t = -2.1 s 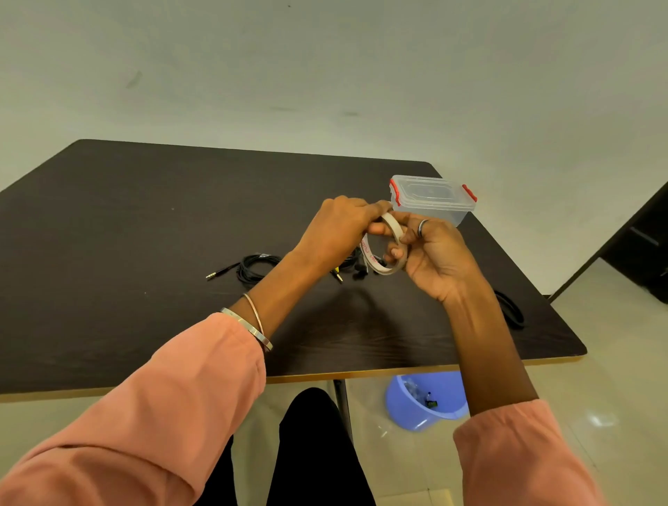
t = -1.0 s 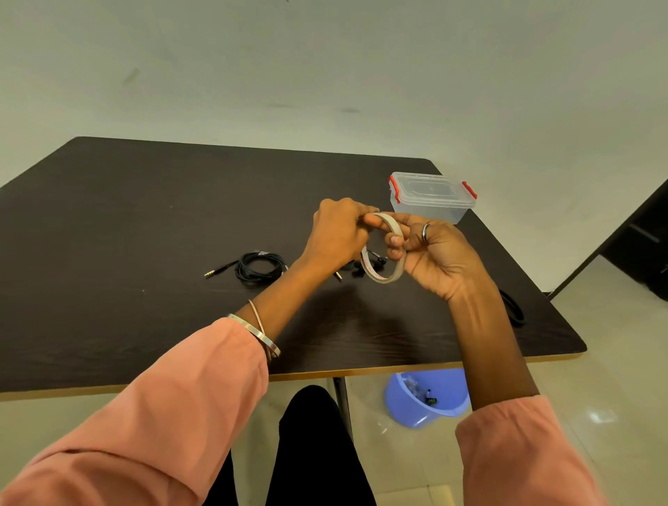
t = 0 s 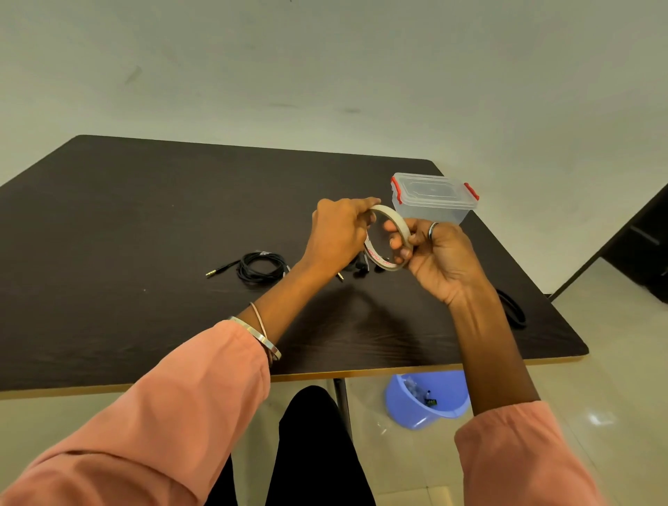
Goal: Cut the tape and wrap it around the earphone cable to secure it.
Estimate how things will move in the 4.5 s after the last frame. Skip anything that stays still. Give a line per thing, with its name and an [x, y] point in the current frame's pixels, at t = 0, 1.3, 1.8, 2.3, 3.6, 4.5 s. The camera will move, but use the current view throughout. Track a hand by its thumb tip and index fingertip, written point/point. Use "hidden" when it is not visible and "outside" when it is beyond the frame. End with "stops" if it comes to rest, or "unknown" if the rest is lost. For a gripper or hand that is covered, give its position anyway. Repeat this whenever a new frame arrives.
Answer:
roll of clear tape: [387, 238] [391, 250] [389, 250] [406, 229] [377, 231] [342, 207]
left hand: [365, 209]/[376, 195] [380, 229]/[403, 211] [380, 225]/[392, 212] [379, 212]/[385, 185] [362, 218]/[376, 203] [324, 201]/[333, 190]
right hand: [407, 241]/[385, 232] [402, 233]/[388, 229] [410, 250]/[385, 234] [405, 238]/[397, 209] [388, 229]/[375, 227] [357, 210]/[339, 206]

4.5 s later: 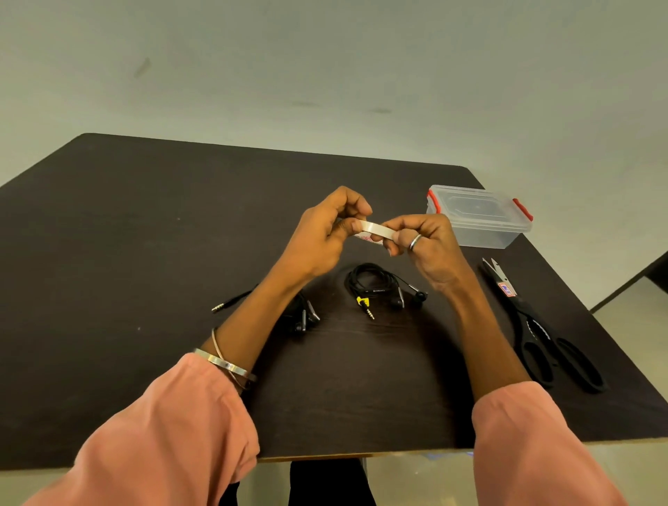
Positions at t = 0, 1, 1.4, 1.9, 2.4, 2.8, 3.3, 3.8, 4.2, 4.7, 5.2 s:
roll of clear tape: [375, 232] [378, 232] [376, 238] [369, 240] [371, 241] [371, 238] [358, 238] [364, 237] [370, 236] [366, 241] [369, 243]
left hand: [353, 223]/[366, 211] [358, 225]/[361, 210] [361, 233]/[364, 216] [366, 238]/[363, 220] [369, 247]/[376, 228] [366, 245]/[373, 216] [366, 247]/[375, 204] [360, 240]/[362, 197] [357, 229]/[362, 208] [362, 237]/[374, 214] [363, 243]/[372, 229]
right hand: [393, 234]/[372, 231] [400, 241]/[374, 227] [390, 237]/[372, 239] [373, 238]/[368, 248] [392, 241]/[373, 247] [395, 242]/[372, 242] [376, 236]/[367, 247] [384, 237]/[369, 239] [391, 230]/[375, 234] [382, 236]/[368, 238] [390, 245]/[366, 243]

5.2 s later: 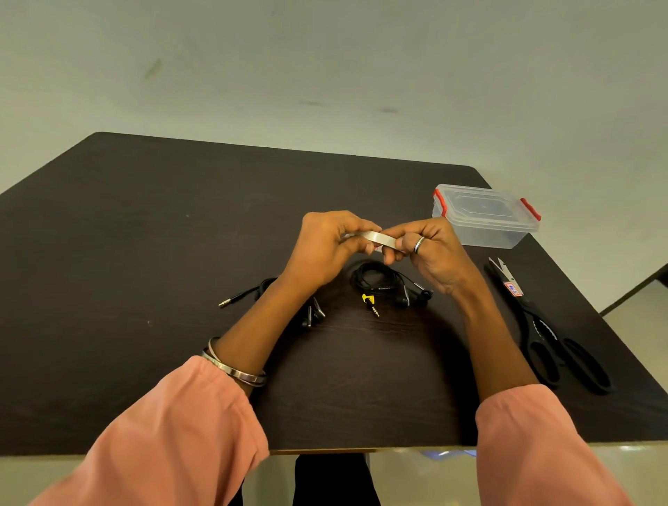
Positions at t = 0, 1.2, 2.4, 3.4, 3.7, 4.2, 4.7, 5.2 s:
left hand: [369, 241]/[378, 227] [363, 237]/[367, 218] [361, 241]/[370, 230] [362, 235]/[368, 220] [358, 234]/[363, 219] stops

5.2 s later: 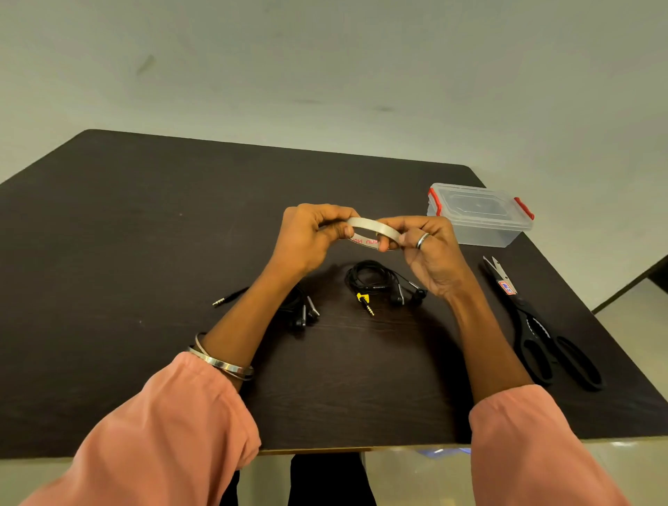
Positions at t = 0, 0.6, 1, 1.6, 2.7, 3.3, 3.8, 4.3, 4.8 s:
roll of clear tape: [374, 234] [375, 235] [380, 232] [358, 215] [375, 233] [372, 230] [371, 238] [379, 234] [395, 234]
short strip of clear tape: hidden hidden hidden hidden [408, 232] [407, 228] [418, 246] [424, 239] [439, 225]
left hand: [348, 230]/[356, 213] [357, 234]/[367, 216] [373, 233]/[376, 221] [367, 232]/[364, 218] [355, 238]/[361, 231] [343, 230]/[355, 228] [339, 240]/[351, 242] [357, 241]/[363, 238] [370, 215]/[383, 214]
right hand: [395, 238]/[370, 233] [400, 237]/[374, 218] [401, 234]/[386, 201] [378, 226]/[383, 214] [418, 233]/[413, 237] [423, 230]/[417, 230] [444, 253]/[433, 254] [444, 245]/[436, 246] [466, 224]/[464, 218]

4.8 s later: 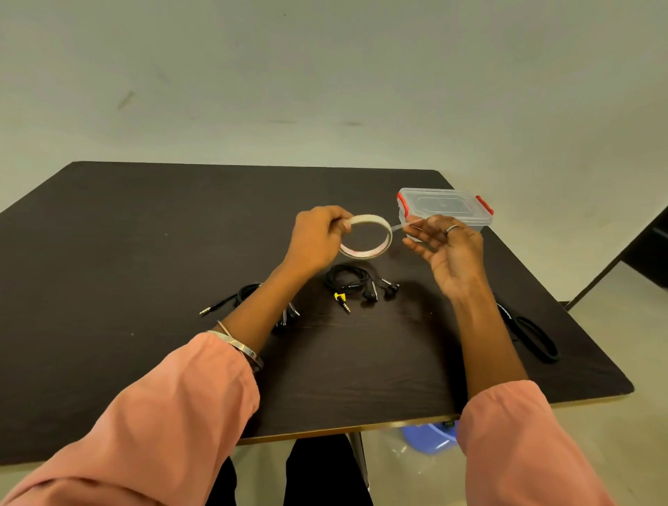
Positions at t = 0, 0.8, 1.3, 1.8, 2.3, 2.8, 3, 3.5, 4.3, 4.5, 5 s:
roll of clear tape: [365, 237] [420, 267] [433, 277] [445, 280] [474, 256] [456, 248] [457, 254] [462, 260] [451, 280] [452, 282] [451, 309]
short strip of clear tape: [403, 225] [408, 218] hidden hidden hidden [389, 223] [392, 228] [393, 229] [384, 252] [389, 255] [388, 263]
left hand: [341, 221]/[353, 219] [400, 200]/[407, 197] [418, 213]/[416, 207] [416, 206]/[415, 206] [394, 199]/[394, 208] [383, 213]/[383, 212] [382, 214]/[382, 213] [382, 225]/[380, 216] [369, 249]/[372, 242] [372, 249]/[378, 246] [382, 248]/[377, 234]
right hand: [427, 222]/[423, 217] [427, 205]/[420, 202] [425, 205]/[419, 204] [422, 219]/[424, 207] [420, 233]/[416, 215] [417, 239]/[409, 218] [420, 245]/[410, 225] [429, 249]/[418, 226] [406, 267]/[415, 253] [399, 274]/[412, 257] [477, 318]/[516, 307]

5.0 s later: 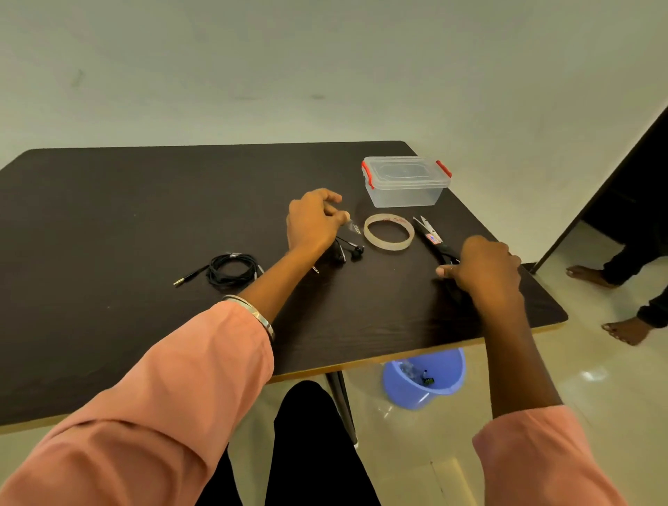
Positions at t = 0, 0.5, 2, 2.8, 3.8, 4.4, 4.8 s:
black-handled scissors: [446, 254] [453, 261] [385, 208] [380, 209] [382, 209] [378, 190] [416, 259]
short strip of clear tape: [353, 226] [353, 226] [335, 212] [332, 211] hidden hidden [303, 210]
left hand: [346, 212]/[340, 199] [349, 212]/[344, 200] [324, 202]/[331, 163] [324, 201]/[328, 164] [318, 223]/[351, 214] [321, 218]/[356, 207] [295, 198]/[305, 180]
right hand: [436, 270]/[470, 258] [461, 276]/[479, 253] [419, 222]/[406, 197] [415, 220]/[413, 200] [393, 232]/[400, 197] [389, 218]/[407, 185] [445, 290]/[448, 257]

